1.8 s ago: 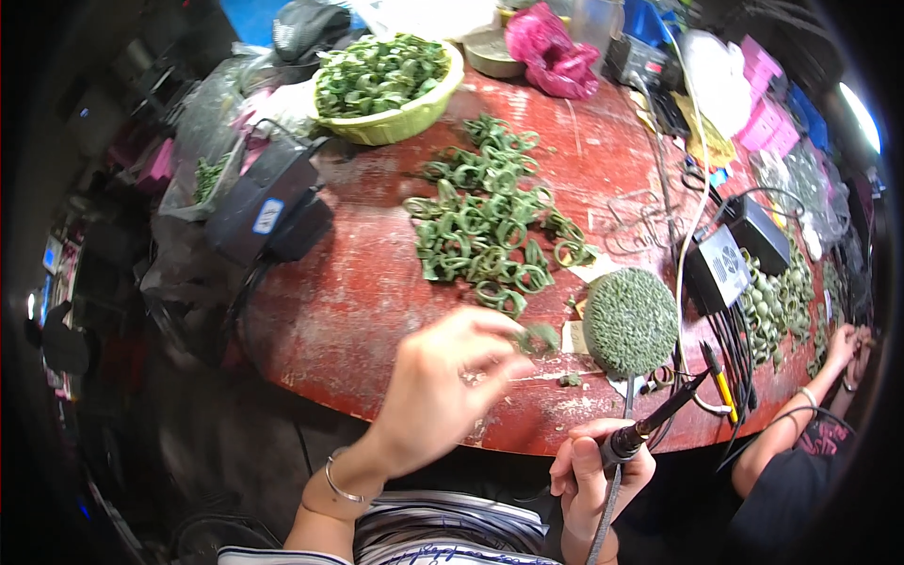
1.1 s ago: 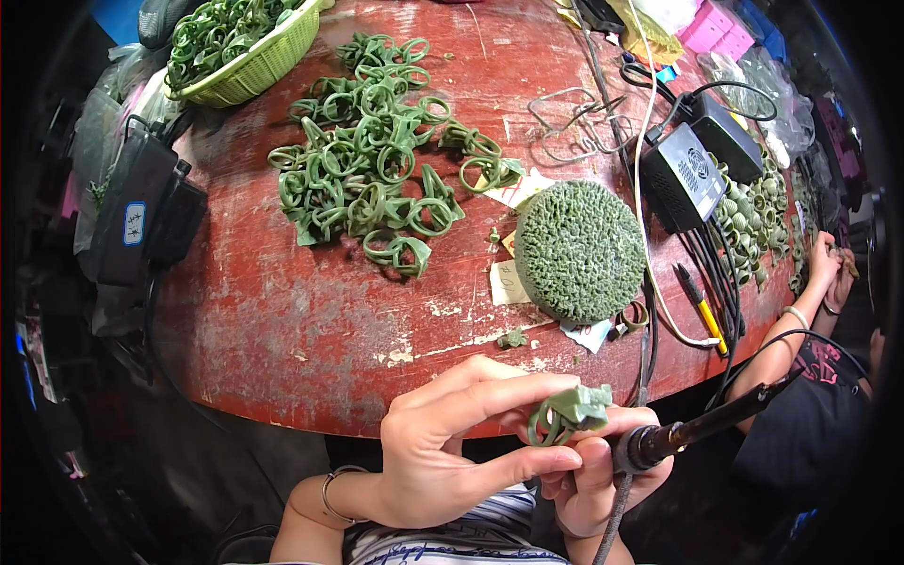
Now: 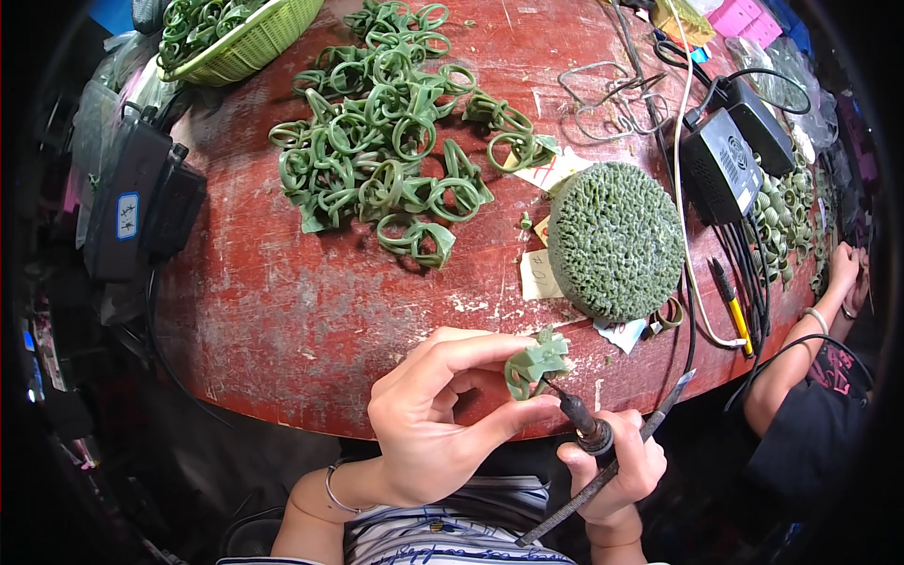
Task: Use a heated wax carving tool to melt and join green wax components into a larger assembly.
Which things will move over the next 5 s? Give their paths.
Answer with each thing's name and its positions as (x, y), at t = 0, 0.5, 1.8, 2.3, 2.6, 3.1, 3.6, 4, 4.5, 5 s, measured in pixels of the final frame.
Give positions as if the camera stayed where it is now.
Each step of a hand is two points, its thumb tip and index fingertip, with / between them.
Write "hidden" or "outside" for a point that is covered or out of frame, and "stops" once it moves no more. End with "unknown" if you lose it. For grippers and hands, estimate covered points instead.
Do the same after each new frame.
heated wax carving tool: (585, 424) (582, 422) (587, 425) (583, 426) (635, 430) (630, 429) (618, 434) (704, 413) (745, 422) (732, 436)
flat metal file blade: (607, 475) (606, 472) (618, 468) (615, 467) (633, 475) (631, 471) (626, 473) (691, 432) (669, 412) (667, 416)
green wax ring cluster: (535, 364) (534, 363) (536, 360) (529, 358) (531, 357) (545, 369) (543, 370) (553, 371) (557, 375) (561, 375)
left hand: (541, 402)/(520, 338) (538, 402)/(516, 337) (540, 400)/(525, 335) (532, 398)/(518, 332) (536, 401)/(518, 331) (537, 411)/(531, 337) (540, 410)/(532, 340) (554, 409)/(540, 346) (550, 405)/(540, 352) (552, 404)/(549, 352)
right hand: (539, 450)/(594, 417) (536, 449)/(595, 410) (541, 453)/(597, 414) (539, 453)/(595, 414) (573, 459)/(598, 425) (580, 450)/(601, 424) (573, 451)/(601, 427) (667, 434)/(636, 424) (647, 408)/(624, 390) (624, 412)/(617, 390)

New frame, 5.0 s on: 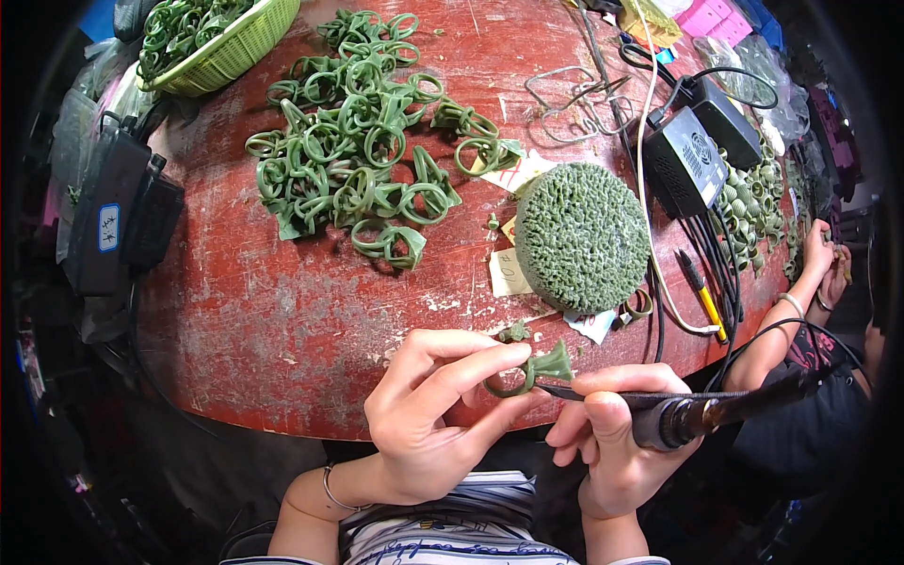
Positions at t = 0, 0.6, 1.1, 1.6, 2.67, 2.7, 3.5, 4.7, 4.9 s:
heated wax carving tool: (706, 415) (716, 438) (696, 443) (724, 448) (620, 350) (620, 350) (580, 405) (616, 389) (623, 387)
flat metal file blade: (638, 400) (650, 414) (635, 414) (687, 419) (621, 420) (621, 419) (599, 456) (608, 453) (612, 448)
green wax ring cluster: (533, 367) (533, 370) (528, 377) (521, 386) (495, 346) (492, 345) hidden (519, 358) (535, 372)
right hand: (596, 398)/(588, 378) (645, 409)/(629, 392) (604, 410)/(596, 385) (680, 410)/(659, 394) (592, 374)/(632, 356) (592, 375)/(630, 358) (537, 428)/(581, 405) (543, 416)/(568, 381) (543, 413)/(554, 387)

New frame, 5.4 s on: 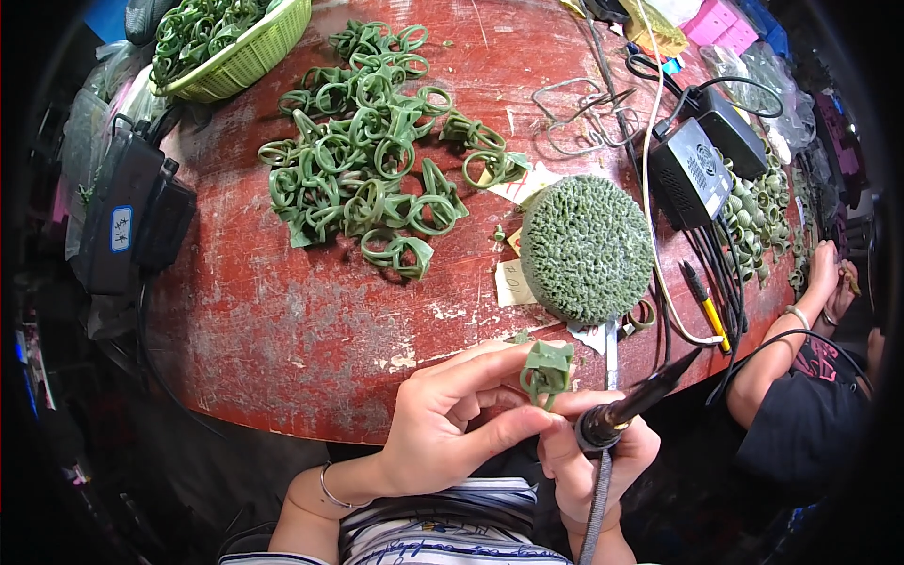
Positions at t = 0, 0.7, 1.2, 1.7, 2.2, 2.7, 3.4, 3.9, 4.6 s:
heated wax carving tool: (617, 415) (591, 418) (587, 417) (589, 418) (591, 418) (617, 412) (623, 410) (627, 409) (502, 150)
flat metal file blade: (605, 463) (606, 465) (604, 464) (606, 465) (607, 464) (617, 468) (619, 469) (623, 469) (537, 254)
green wax ring cluster: (547, 373) (524, 358) (520, 357) (520, 358) (517, 363) (514, 368) (506, 395) (500, 405) (411, 385)
green wax ring cluster: (494, 167) (494, 167) (494, 167) (494, 167) (494, 167) (494, 167) (494, 167) (494, 167) (479, 184)
left hand: (539, 417)/(537, 342) (531, 385)/(528, 311) stops
right hand: (535, 427)/(555, 402) (550, 444)/(585, 417) (545, 442)/(584, 416) (547, 443)/(585, 417) (550, 442)/(586, 416) (597, 435)/(590, 416) (610, 432)/(592, 417) (615, 431)/(593, 419) (477, 195)/(481, 193)

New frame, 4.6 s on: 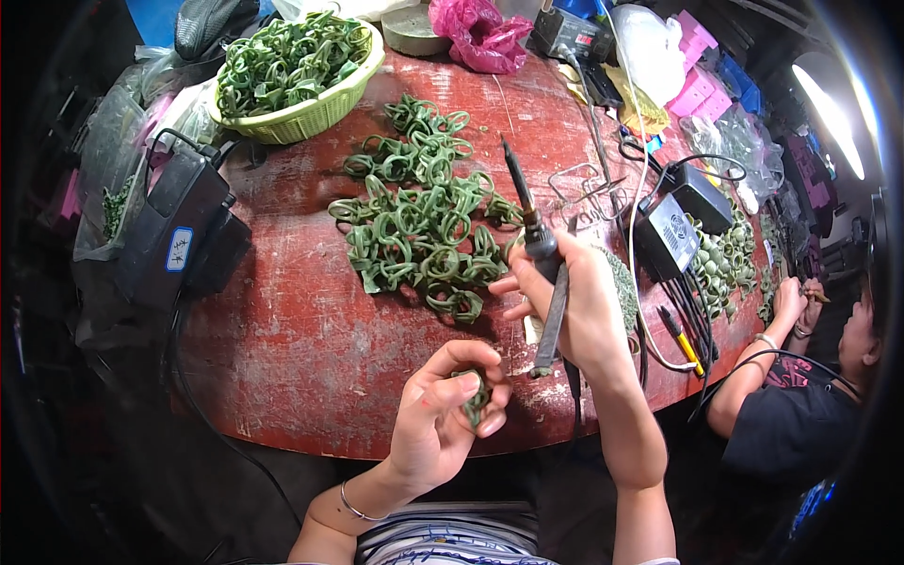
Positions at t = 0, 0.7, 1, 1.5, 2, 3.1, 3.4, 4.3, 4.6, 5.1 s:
heated wax carving tool: (534, 226) (641, 425) (645, 422) (646, 424) (603, 382) (586, 428) (582, 429) stops
flat metal file blade: (557, 301) (621, 461) (627, 454) (628, 455) (621, 441) (606, 466) stops
green wax ring cluster: (473, 397) (497, 428) (507, 431) (513, 427) (504, 413) (491, 412) stops
green wax ring cluster: (514, 250) (562, 389) (571, 396) (568, 398) (540, 376) (540, 372) (538, 370) (538, 369) stops
left hand: (465, 382)/(488, 353) (568, 431)/(549, 383) (571, 434)/(558, 384) (572, 427)/(562, 381) (552, 402)/(543, 351) (532, 395)/(544, 384) (532, 393)/(550, 382) (533, 390)/(550, 382) stops
right hand: (516, 259)/(515, 257) (573, 427)/(601, 412) (576, 428)/(610, 409) (577, 430)/(594, 413) (597, 403)/(611, 385) (593, 448)/(578, 438) (586, 449)/(573, 439) stops

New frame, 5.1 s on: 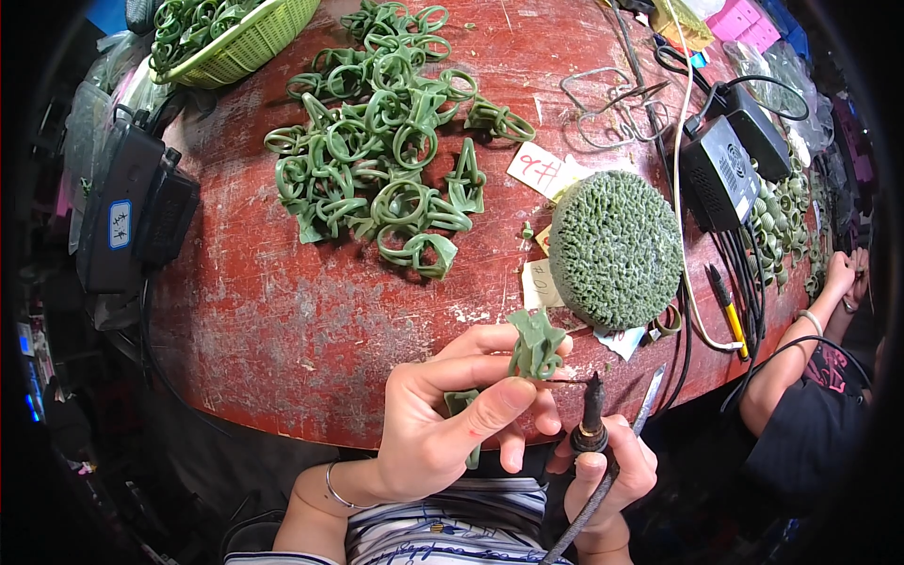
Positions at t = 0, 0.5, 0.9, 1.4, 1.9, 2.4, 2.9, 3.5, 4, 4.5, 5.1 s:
heated wax carving tool: (590, 427) (658, 419) (674, 426) (663, 409) (676, 421) (643, 434) (603, 422) (599, 421) (600, 420) (647, 407) (647, 418)
flat metal file blade: (609, 477) (634, 473) (644, 478) (639, 465) (644, 473) (636, 481) (622, 472) (620, 471) (621, 469) (647, 465) (651, 466)
green wax ring cluster: (460, 407) (504, 467) (501, 451) (498, 432) (482, 423) (465, 413) (465, 412) (463, 411) (462, 411) (457, 409) (450, 404)
green wax ring cluster: (535, 345) (582, 392) (590, 417) (591, 392) (560, 406) (559, 376) (557, 371) (555, 369) (553, 367) (549, 367) (523, 360)
left hand: (520, 383)/(553, 370) (538, 404)/(567, 426) (566, 411)/(578, 406) (565, 420)/(566, 363) (564, 438)/(574, 364) (559, 419)/(526, 365) (559, 419)/(530, 360) (558, 417)/(523, 360) (555, 416)/(525, 357) (544, 411)/(527, 345) (523, 386)/(534, 340)
right hand: (585, 461)/(582, 433) (591, 432)/(596, 395) (589, 442)/(613, 416) (583, 421)/(611, 404) (604, 422)/(607, 410) (609, 455)/(622, 421) (561, 448)/(612, 412) (556, 448)/(610, 410) (556, 447)/(610, 410) (613, 428)/(632, 412) (606, 434)/(634, 416)

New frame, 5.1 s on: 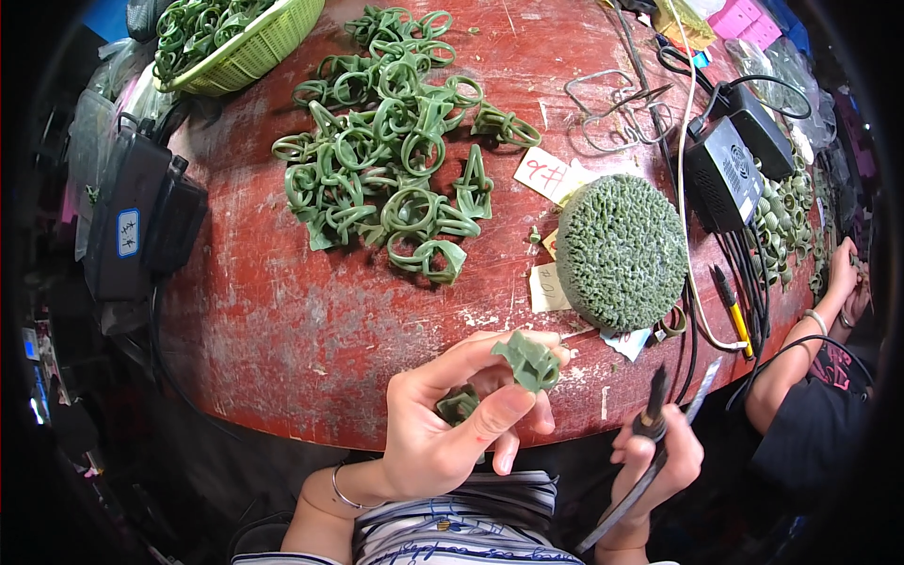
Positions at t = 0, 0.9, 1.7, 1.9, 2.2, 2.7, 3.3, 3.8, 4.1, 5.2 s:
heated wax carving tool: (651, 417) (602, 427) (625, 428) (630, 420) (631, 417) (650, 420) (472, 249) (527, 305) (632, 415) (592, 416)
flat metal file blade: (655, 463) (622, 472) (630, 473) (633, 474) (632, 475) (644, 483) (506, 381) (546, 402) (593, 486) (623, 466)
green wax ring cluster: (458, 405) (459, 404) (459, 403) (466, 416) (456, 420) (452, 463) hidden hidden hidden hidden
green wax ring cluster: (528, 362) (529, 359) (526, 356) (532, 371) (527, 397) (535, 398) hidden hidden hidden hidden
green wax ring cluster: (427, 258) (427, 258) (427, 258) (427, 258) (427, 258) (427, 258) (419, 262) (457, 320) (495, 378) (538, 359)
left hand: (528, 387)/(539, 342) (527, 385)/(540, 332) (528, 382)/(533, 315) (535, 399)/(520, 307) (520, 406)/(520, 361) (485, 380)/(525, 356) (325, 360)/(357, 412) (403, 390)/(402, 340) (501, 424)/(481, 345) (540, 403)/(517, 347)
right hand: (611, 432)/(638, 414) (557, 455)/(597, 422) (597, 447)/(599, 425) (610, 443)/(601, 423) (616, 438)/(600, 423) (636, 443)/(608, 424) (438, 307)/(443, 268) (492, 353)/(501, 340) (543, 437)/(554, 410) (579, 439)/(604, 415)

